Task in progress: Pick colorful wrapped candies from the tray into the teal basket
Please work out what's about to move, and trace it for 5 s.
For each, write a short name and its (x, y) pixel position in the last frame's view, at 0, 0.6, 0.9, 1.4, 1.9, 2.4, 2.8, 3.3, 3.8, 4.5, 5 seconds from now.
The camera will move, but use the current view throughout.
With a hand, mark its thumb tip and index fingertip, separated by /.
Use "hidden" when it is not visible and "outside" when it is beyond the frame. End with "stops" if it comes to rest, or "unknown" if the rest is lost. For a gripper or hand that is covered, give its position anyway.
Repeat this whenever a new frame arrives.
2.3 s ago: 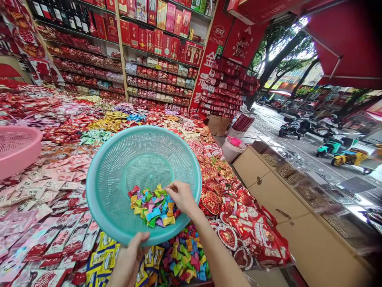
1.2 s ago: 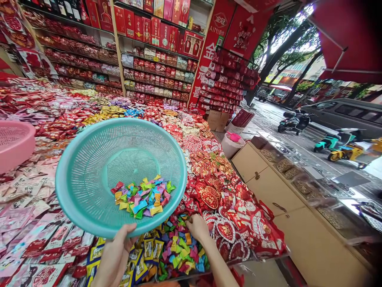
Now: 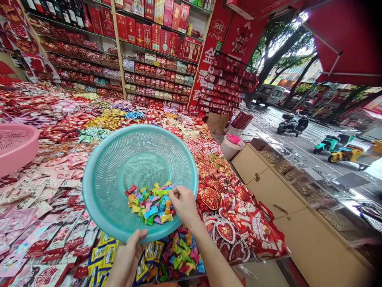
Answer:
teal plastic basket: (141, 182) (130, 179) (122, 178) (117, 179) (126, 181) (133, 180) (111, 177) stops
green wrapped candy: hidden hidden hidden hidden (180, 203) (175, 193) hidden hidden hidden hidden hidden
left hand: (148, 230)/(143, 229) (143, 226)/(136, 223) (137, 227)/(130, 217) (134, 231)/(126, 221) (138, 225)/(133, 225) (141, 227)/(136, 226) (131, 229)/(123, 225) (131, 230)/(125, 217) (131, 231)/(124, 217) (130, 230)/(122, 220) (130, 231)/(121, 224)
right hand: (171, 191)/(172, 200) (189, 200)/(187, 203) (184, 219)/(181, 220) (181, 227)/(178, 228) (187, 207)/(186, 209) (187, 192)/(186, 190) (181, 216)/(179, 217) (175, 220)/(174, 222) (174, 221)/(173, 221) (173, 223)/(173, 223) (176, 228)/(178, 231)

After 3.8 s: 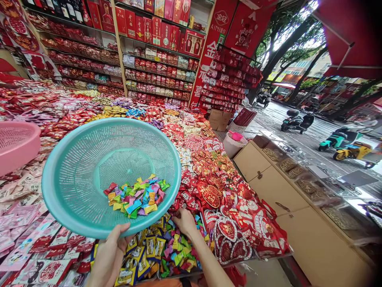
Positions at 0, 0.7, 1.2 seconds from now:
right hand: (175, 218)/(174, 218) (174, 220)/(174, 220) (177, 225)/(179, 228)

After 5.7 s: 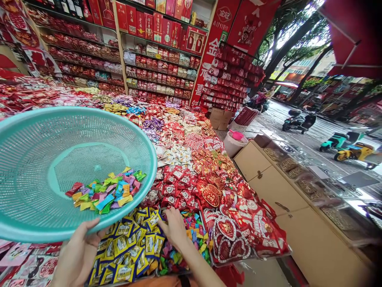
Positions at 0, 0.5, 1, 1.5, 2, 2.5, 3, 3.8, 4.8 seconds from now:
teal plastic basket: (72, 173) (72, 173) (73, 173) (75, 174) (78, 168) (84, 169) (112, 171) (89, 172) (90, 173)
left hand: (103, 220)/(96, 205) (103, 221)/(96, 204) (105, 221)/(96, 205) (108, 221)/(98, 205) (111, 219)/(103, 204) (114, 217)/(109, 206) (126, 217)/(119, 215) (116, 222)/(111, 208) (116, 224)/(110, 211)
right hand: (161, 221)/(162, 215) (147, 228)/(150, 217) (173, 209)/(169, 212) (169, 211)/(168, 214) (172, 212)/(171, 214) (179, 215)/(176, 213) (166, 197)/(165, 196) (174, 209)/(170, 209) (175, 207)/(175, 211)

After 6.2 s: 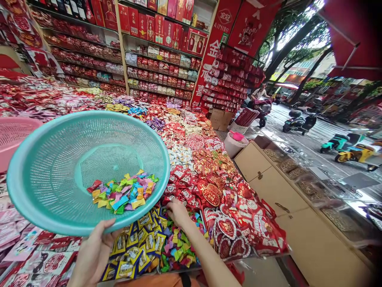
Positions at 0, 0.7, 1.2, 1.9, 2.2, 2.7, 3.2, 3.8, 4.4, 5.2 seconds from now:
teal plastic basket: (90, 172) (93, 174) (104, 174) (129, 175) (106, 170) (108, 174) (113, 175) (134, 178) (102, 174) (103, 172)
left hand: (117, 223)/(111, 212) (117, 225)/(112, 211) (123, 225)/(117, 214) (135, 219)/(131, 219) (126, 215)/(119, 212) (125, 219)/(120, 213) (129, 224)/(123, 218) (138, 222)/(134, 222) (122, 222)/(115, 216) (122, 221)/(115, 216)
right hand: (169, 212)/(164, 210) (169, 210)/(165, 212) (180, 197)/(182, 200) (180, 183)/(181, 177) (175, 211)/(173, 211) (173, 215)/(169, 217) (181, 206)/(179, 210) (170, 193)/(170, 187) (170, 211)/(169, 212) (168, 213)/(166, 213)

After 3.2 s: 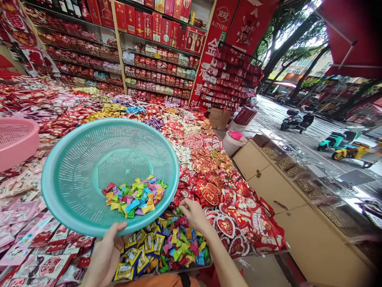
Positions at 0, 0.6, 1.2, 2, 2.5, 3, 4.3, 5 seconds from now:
teal plastic basket: (111, 176) (133, 178) (100, 175) (101, 173) (113, 174) (135, 177) (135, 179) (155, 184)
magenta wrapped candy: hidden hidden hidden hidden (178, 205) (185, 207) (193, 210) (187, 198)
left hand: (129, 225)/(122, 219) (138, 222)/(134, 223) (122, 223)/(114, 217) (121, 222)/(114, 217) (127, 219)/(121, 217) (137, 222)/(135, 222) (139, 223)/(136, 223) (149, 228)/(146, 229)
right hand: (181, 206)/(179, 210) (169, 193)/(170, 187) (169, 210)/(168, 212) (168, 213)/(165, 213) (180, 200)/(182, 204) (183, 199)/(186, 202) (194, 204)/(195, 208) (185, 191)/(185, 191)

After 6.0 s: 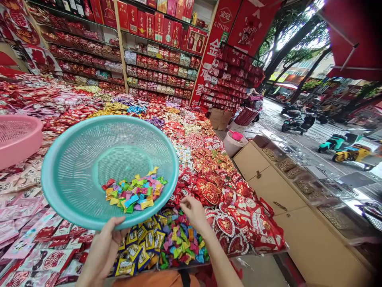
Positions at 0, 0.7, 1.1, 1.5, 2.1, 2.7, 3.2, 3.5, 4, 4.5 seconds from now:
teal plastic basket: (110, 172) (102, 172) (108, 173) (130, 176) (109, 174) (104, 175) (103, 172) (107, 172) (127, 176) (115, 175)
yellow wrapped candy: (153, 171) (149, 170) (152, 172) (164, 177) (152, 173) (149, 172) (149, 171) (150, 172) (162, 176) (155, 174)
green wrapped candy: hidden hidden hidden hidden hidden hidden hidden (176, 216) (171, 190) (163, 186)
left hand: (127, 216)/(121, 214) (120, 215)/(113, 215) (125, 216)/(120, 215) (135, 219)/(132, 220) (123, 217)/(121, 210) (121, 217)/(118, 210) (121, 216)/(116, 214) (122, 214)/(117, 215) (133, 218)/(130, 218) (127, 216)/(124, 214)
right hand: (180, 204)/(180, 206) (170, 218)/(168, 218) (186, 200)/(186, 203) (163, 197)/(161, 195) (174, 216)/(168, 216) (174, 223)/(169, 221) (175, 222)/(174, 222) (182, 216)/(180, 217) (177, 195)/(176, 197) (182, 196)/(180, 196)

